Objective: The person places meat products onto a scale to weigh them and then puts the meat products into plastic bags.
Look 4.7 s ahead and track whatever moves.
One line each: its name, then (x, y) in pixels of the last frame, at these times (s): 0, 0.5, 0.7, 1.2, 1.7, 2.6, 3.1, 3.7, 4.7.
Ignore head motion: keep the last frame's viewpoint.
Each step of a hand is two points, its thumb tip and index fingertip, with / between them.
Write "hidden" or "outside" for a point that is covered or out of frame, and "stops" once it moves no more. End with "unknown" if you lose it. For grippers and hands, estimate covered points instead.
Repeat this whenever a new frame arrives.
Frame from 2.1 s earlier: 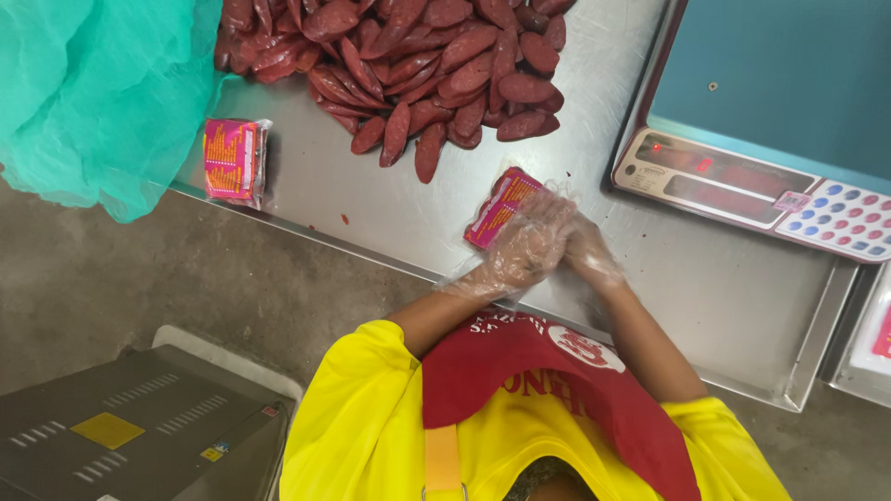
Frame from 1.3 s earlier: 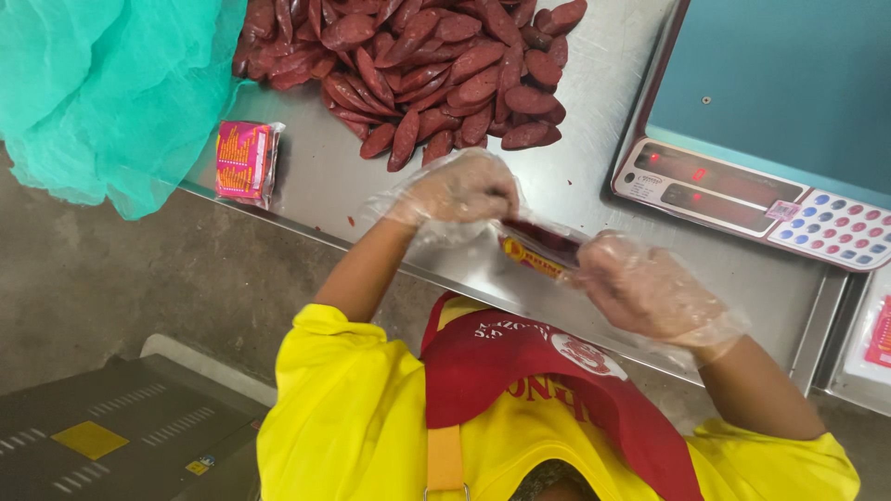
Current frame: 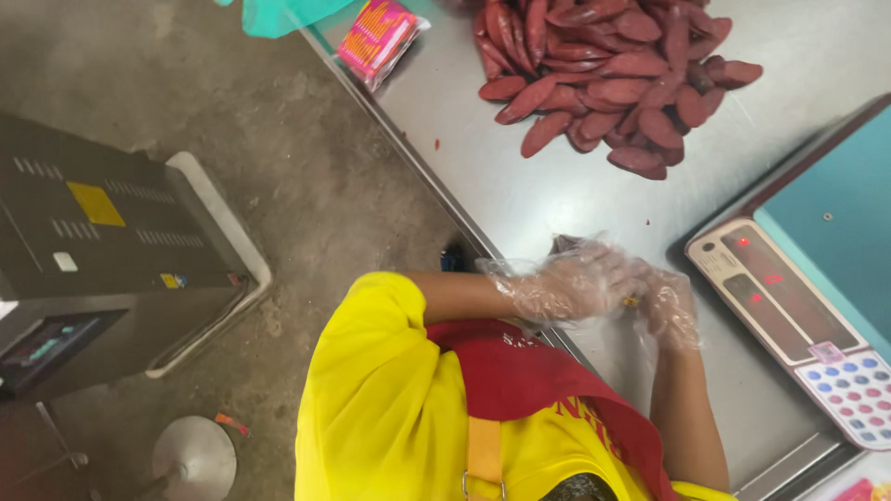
pink printed plastic bag: (596, 271) (539, 209) (466, 144) (434, 105) stops
handful of red sausage slices: hidden hidden hidden (640, 220) (647, 194) outside outside stops
red sausage slice: hidden hidden hidden hidden hidden hidden (747, 382) (573, 354) outside
left hand: (614, 287)/(632, 259) (556, 220)/(527, 195) (492, 140)/(446, 132) (543, 240)/(525, 162) (661, 212)/(632, 160) outside (719, 224)/(731, 183) (668, 219)/(691, 193) (672, 200)/(682, 183)
right hand: (636, 278)/(628, 277) (673, 278)/(680, 268) (679, 255)/(683, 235) (705, 261)/(718, 256) (678, 189)/(686, 184) outside outside (572, 352)/(583, 345) outside/(874, 474)

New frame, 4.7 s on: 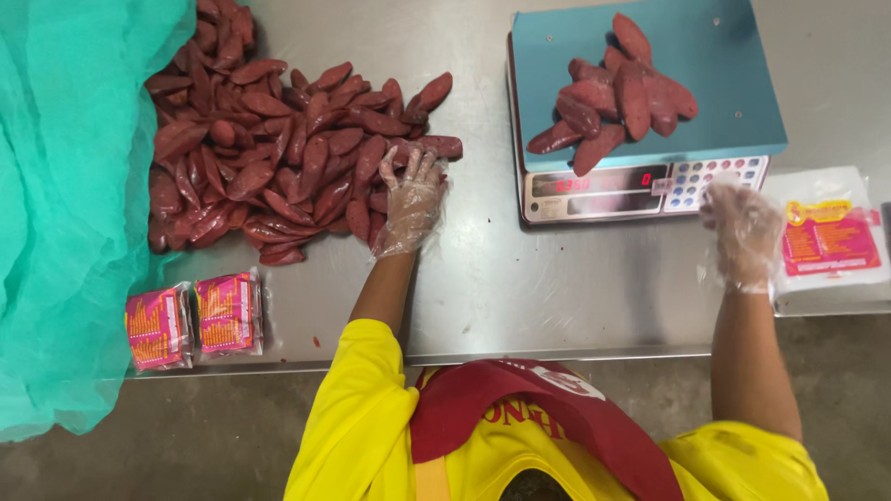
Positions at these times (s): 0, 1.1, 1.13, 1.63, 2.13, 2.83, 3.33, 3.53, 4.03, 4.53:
pink printed plastic bag: (826, 234) (826, 234) (826, 234) (797, 235) (570, 274) (437, 259) (446, 256) (444, 260) (450, 255) (455, 258)
red sausage slice: (633, 100) (633, 100) (633, 100) (633, 100) (633, 100) (612, 107) (543, 257) (521, 290) hidden hidden
left hand: (445, 184)/(440, 170) (439, 208)/(440, 191) (439, 208)/(440, 190) (440, 198)/(437, 184) (468, 255)/(522, 261) (488, 310)/(480, 306) (517, 298)/(506, 260) (503, 289)/(501, 262) (499, 299)/(505, 270) (492, 291)/(498, 262)
right hand: (715, 184)/(711, 192) (721, 159)/(713, 157) (738, 173)/(731, 171) (791, 252)/(786, 237) (612, 268)/(608, 269) (600, 123)/(606, 123) (560, 263)/(564, 260) (533, 300)/(531, 284) (487, 310)/(485, 283) (503, 294)/(494, 280)

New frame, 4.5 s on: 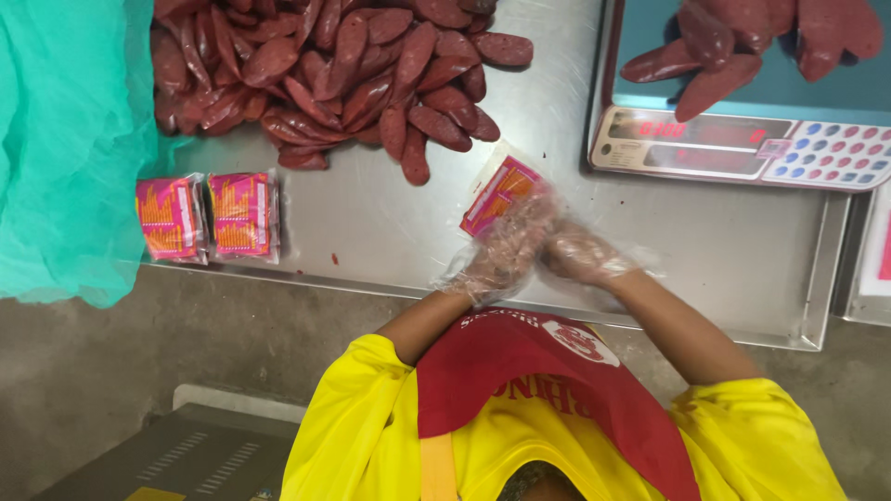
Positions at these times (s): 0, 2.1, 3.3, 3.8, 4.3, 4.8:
red sausage slice: (819, 39) (841, 72) hidden hidden hidden hidden
left hand: (540, 239)/(555, 207) (560, 242)/(555, 195) (565, 252)/(581, 215) (564, 258)/(583, 224) (562, 253)/(576, 216) (531, 245)/(527, 210)
right hand: (550, 240)/(543, 221) (794, 175)/(803, 166) (543, 233)/(541, 229) (578, 221)/(563, 226) (549, 246)/(545, 238) (676, 130)/(693, 126)

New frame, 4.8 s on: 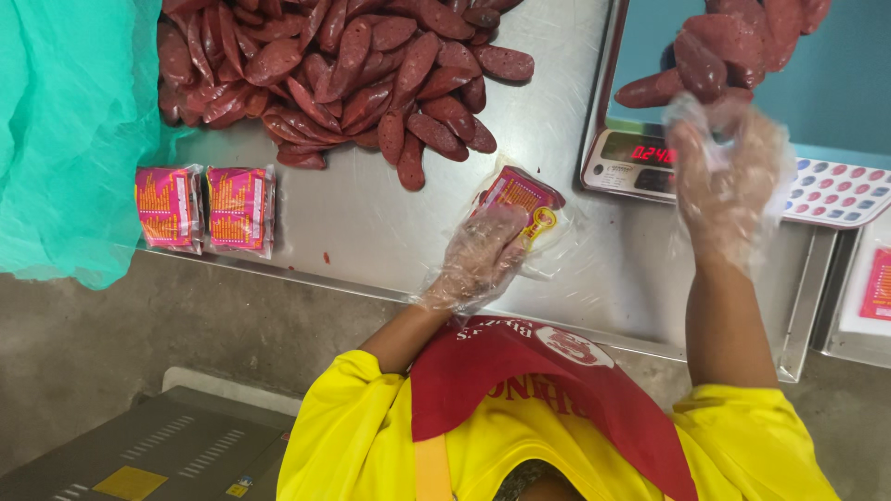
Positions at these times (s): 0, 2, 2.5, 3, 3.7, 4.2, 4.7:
red sausage slice: (699, 65) (699, 65) (744, 80) hidden hidden hidden hidden
red sausage slice: (650, 90) (650, 90) (650, 90) (650, 90) (669, 145) hidden hidden
red sausage slice: (725, 38) (725, 38) (725, 38) (725, 38) (725, 38) (725, 38) (710, 48)
left hand: (524, 249)/(523, 214) (564, 256)/(556, 193) (555, 260)/(547, 203) (563, 246)/(565, 207) (560, 246)/(558, 197) (560, 244)/(564, 203) (565, 251)/(560, 196)
right hand: (674, 143)/(691, 141) (599, 222)/(592, 207) (747, 116)/(745, 104) (550, 236)/(542, 223) (677, 172)/(699, 135) (546, 240)/(541, 216) (716, 80)/(732, 49)

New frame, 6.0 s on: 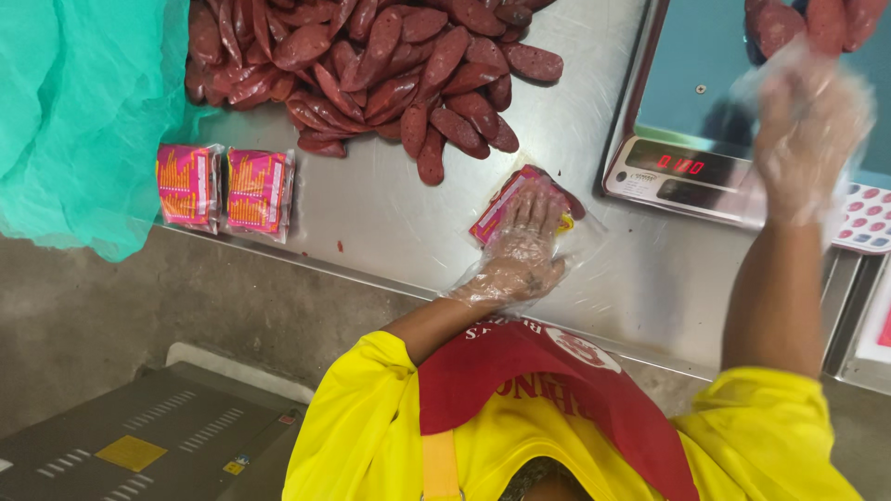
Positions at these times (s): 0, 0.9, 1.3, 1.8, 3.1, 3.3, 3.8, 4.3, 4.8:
red sausage slice: (778, 31) (769, 3) (655, 233) hidden hidden hidden hidden hidden hidden
red sausage slice: (826, 24) (826, 24) (826, 24) (826, 24) (785, 51) (690, 201) hidden hidden hidden
red sausage slice: (863, 19) (863, 19) (863, 19) (863, 19) (863, 19) (863, 19) (863, 19) (863, 19) (676, 128)
left hand: (571, 258)/(555, 191) (572, 261)/(564, 204) (545, 252)/(566, 212) (576, 259)/(581, 218) (576, 256)/(582, 199) (585, 246)/(590, 201) (585, 254)/(596, 219) (562, 249)/(541, 192) (568, 246)/(562, 194)
right hand: (758, 124)/(767, 114) (744, 25)/(768, 18) (673, 238)/(679, 215) (560, 246)/(556, 214) (761, 84)/(799, 72) (703, 208)/(691, 214) (573, 231)/(569, 202) (761, 86)/(791, 39) (685, 143)/(705, 123)

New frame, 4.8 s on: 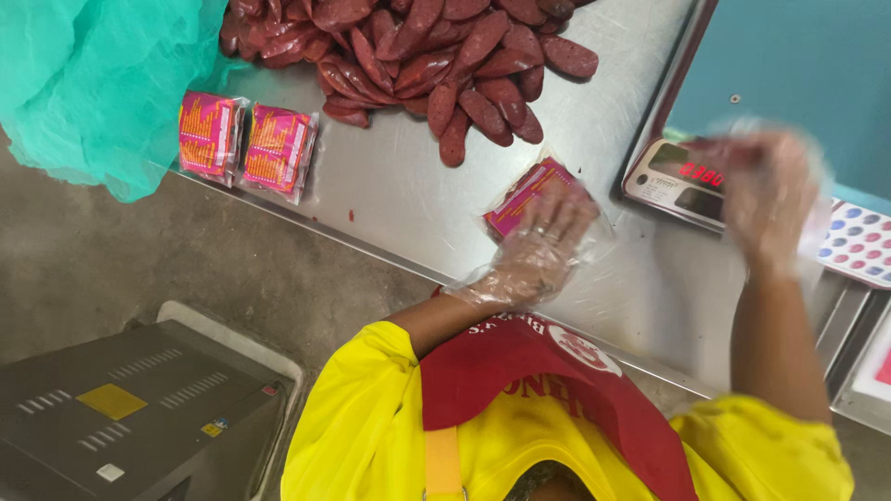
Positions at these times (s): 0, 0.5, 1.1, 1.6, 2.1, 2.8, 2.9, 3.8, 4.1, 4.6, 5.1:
pink printed plastic bag: (542, 205) (535, 217) (532, 216) (553, 311) (556, 292) (519, 269) (517, 269) (261, 172) (252, 163) stops
handful of red sausage slices: hidden hidden hidden hidden hidden hidden hidden (511, 102) (511, 102) (518, 120) outside
left hand: (580, 254)/(582, 201) (585, 272)/(599, 225) (612, 239)/(642, 201) (542, 216)/(540, 222) (550, 267)/(564, 234) (545, 282)/(563, 257) (550, 284)/(582, 255) (329, 165)/(288, 154) (485, 205)/(423, 166) (505, 84)/(501, 69) outside
right hand: (715, 166)/(739, 149) (576, 263)/(575, 227) (548, 296)/(548, 268) (577, 323)/(587, 326) (580, 301)/(628, 207) (587, 243)/(585, 244) (592, 227)/(591, 242) (587, 10)/outside (563, 0)/outside (510, 84)/(517, 64) outside

